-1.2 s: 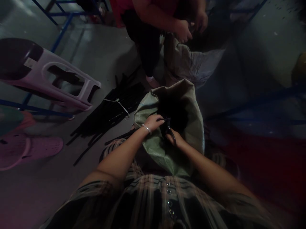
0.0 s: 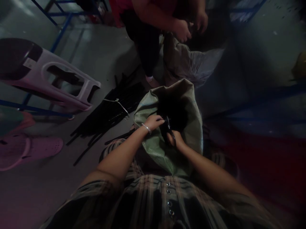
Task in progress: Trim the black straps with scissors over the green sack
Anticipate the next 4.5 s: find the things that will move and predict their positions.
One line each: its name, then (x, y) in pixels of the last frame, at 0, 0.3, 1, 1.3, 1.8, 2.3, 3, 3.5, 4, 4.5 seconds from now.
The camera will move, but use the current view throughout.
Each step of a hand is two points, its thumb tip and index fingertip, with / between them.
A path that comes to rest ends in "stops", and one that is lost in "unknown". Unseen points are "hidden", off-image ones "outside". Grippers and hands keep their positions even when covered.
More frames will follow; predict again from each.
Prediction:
black-handled scissors: (170, 129) (170, 129) (169, 129) (170, 129) (169, 129) (170, 129) (177, 129) (174, 130) stops
long black strap: (129, 133) (129, 133) (129, 133) (129, 133) (129, 133) (131, 133) (135, 131) stops
right hand: (167, 134)/(169, 138) (167, 133)/(169, 138) (167, 131)/(165, 136) (167, 133)/(169, 138) (167, 135)/(166, 136) (167, 135)/(167, 136) (173, 133)/(174, 137) (170, 135)/(170, 135) stops

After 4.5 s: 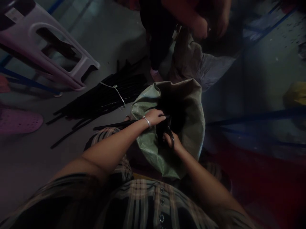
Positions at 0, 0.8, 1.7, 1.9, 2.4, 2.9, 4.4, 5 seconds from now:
black-handled scissors: (169, 130) (171, 129) (169, 130) (170, 130) (169, 130) (170, 130) (166, 124) (162, 117)
left hand: (165, 118)/(164, 117) (166, 118)/(165, 119) (166, 120)/(166, 120) (166, 119)/(165, 119) (165, 119)/(164, 119) (166, 120)/(164, 121) (169, 116)/(164, 118) (163, 106)/(159, 109)
right hand: (165, 134)/(164, 136) (166, 132)/(167, 138) (165, 133)/(165, 138) (166, 132)/(166, 138) (165, 131)/(164, 137) (165, 132)/(166, 138) (173, 127)/(161, 130) (170, 127)/(171, 125)

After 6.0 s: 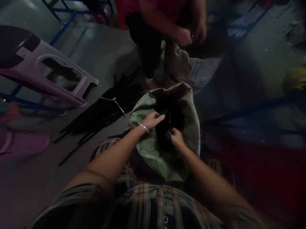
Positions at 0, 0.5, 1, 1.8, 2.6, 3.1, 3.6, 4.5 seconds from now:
black-handled scissors: (169, 128) (166, 131) (166, 130) (166, 131) stops
left hand: (164, 117)/(160, 119) (160, 119)/(158, 125) (160, 120)/(156, 126) (160, 122)/(156, 127) (159, 123)/(159, 123) stops
right hand: (165, 132)/(168, 133) (166, 135)/(162, 136) (166, 133)/(163, 135) (165, 135)/(163, 137) (163, 136)/(166, 142) (162, 138)/(161, 140) (165, 137)/(165, 141) (164, 138)/(163, 140)

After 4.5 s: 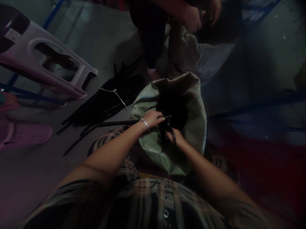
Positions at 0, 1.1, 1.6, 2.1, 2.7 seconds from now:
long black strap: (128, 122) (130, 123) (132, 122) (134, 123) (134, 127)
left hand: (164, 119)/(164, 119) (164, 117)/(163, 117) (165, 119)/(164, 120) (168, 120)/(166, 121) (175, 125)/(168, 126)
right hand: (166, 132)/(166, 134) (165, 134)/(163, 134) (166, 134)/(165, 135) (168, 135)/(169, 140) (165, 131)/(168, 131)

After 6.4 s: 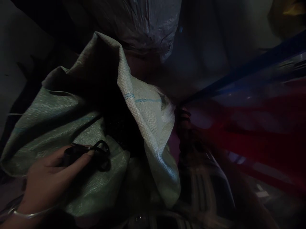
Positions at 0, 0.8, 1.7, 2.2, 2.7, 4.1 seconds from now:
black-handled scissors: (93, 151) (87, 156) (81, 163) (101, 150) (112, 159) hidden
long black strap: (67, 156) (64, 159) outside (1, 208) (5, 206) (19, 193)
left hand: (92, 153)/(86, 148) (86, 156)/(84, 151) (68, 165)/(74, 162) (70, 147)/(80, 140) (83, 150)/(94, 144) (81, 146)/(90, 147)

